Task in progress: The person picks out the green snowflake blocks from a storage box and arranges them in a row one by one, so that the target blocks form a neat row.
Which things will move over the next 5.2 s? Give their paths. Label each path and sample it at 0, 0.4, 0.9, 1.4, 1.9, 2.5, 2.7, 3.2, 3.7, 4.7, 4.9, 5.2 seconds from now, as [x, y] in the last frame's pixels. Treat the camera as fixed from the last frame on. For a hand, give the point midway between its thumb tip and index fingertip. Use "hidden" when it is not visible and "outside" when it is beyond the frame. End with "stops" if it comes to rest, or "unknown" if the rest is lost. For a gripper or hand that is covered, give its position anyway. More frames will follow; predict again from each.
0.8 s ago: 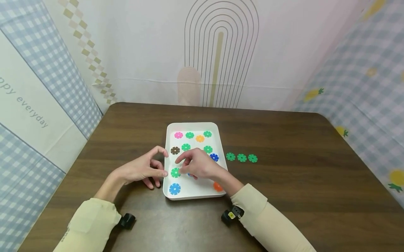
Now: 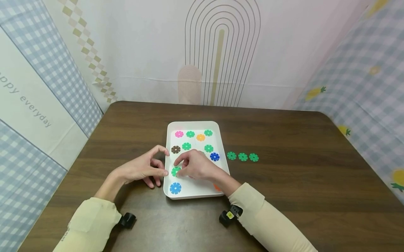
green snowflake block: [176, 172] [176, 172] [176, 171] [176, 172] [174, 172] [177, 167] [180, 164] [188, 161] [199, 154] [236, 150] [244, 149] [252, 148]
right hand: [177, 171] [177, 171] [178, 172] [177, 172] [175, 172] [178, 167] [181, 164] [190, 160] [202, 153] [239, 150] [247, 149] [255, 149]

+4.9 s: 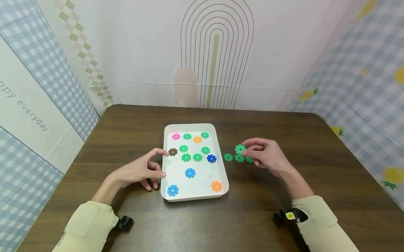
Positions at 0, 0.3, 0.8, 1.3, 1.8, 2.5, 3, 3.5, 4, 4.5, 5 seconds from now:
green snowflake block: [241, 150] [248, 149] [259, 150] [263, 154] [264, 155] [262, 157] [261, 158] stops
right hand: [243, 150] [251, 149] [262, 150] [266, 152] [267, 154] [267, 156] [266, 157] [265, 157] [265, 158] [266, 158] [256, 148]

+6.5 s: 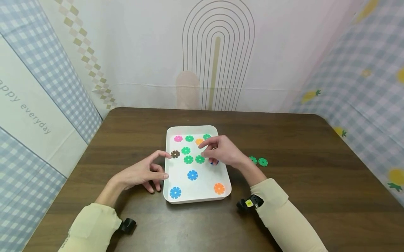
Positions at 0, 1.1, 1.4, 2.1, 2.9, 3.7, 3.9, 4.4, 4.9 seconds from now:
right hand: [202, 151] [191, 157] [190, 158] [188, 160] [186, 161] [185, 160] [186, 160] [187, 158] [194, 156]

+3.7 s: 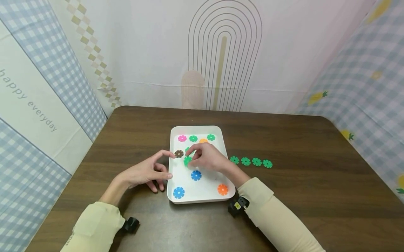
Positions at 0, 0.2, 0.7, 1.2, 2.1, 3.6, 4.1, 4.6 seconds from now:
green snowflake block: [187, 161] [188, 160] [189, 158] [196, 155] [213, 153] [249, 155] [260, 155] [269, 155]
right hand: [189, 160] [189, 160] [191, 158] [198, 156] [215, 153] [251, 156] [263, 156] [271, 154]

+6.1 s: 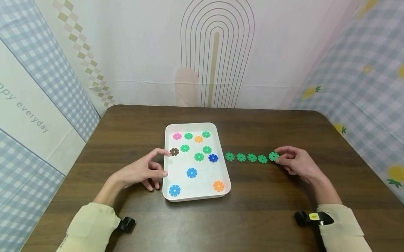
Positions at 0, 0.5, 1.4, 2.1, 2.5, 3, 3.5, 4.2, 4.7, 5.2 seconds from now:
right hand: [276, 156] [277, 157] [276, 157] [276, 157] [277, 155] [258, 143] [223, 142] [206, 147] [199, 148] [198, 152]

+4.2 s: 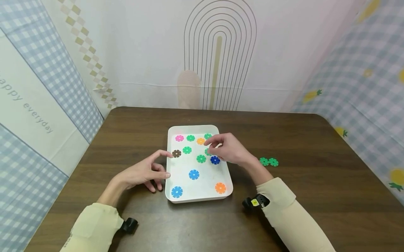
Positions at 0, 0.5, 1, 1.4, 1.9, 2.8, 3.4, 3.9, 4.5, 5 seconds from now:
green snowflake block: [201, 159] [201, 159] [201, 159] [201, 158] [199, 158] [195, 160] [197, 157] [197, 150] [206, 146] [220, 145]
right hand: [208, 148] [201, 150] [200, 154] [200, 158] [200, 159] [193, 161] [193, 161] [195, 153] [203, 147] [218, 146]

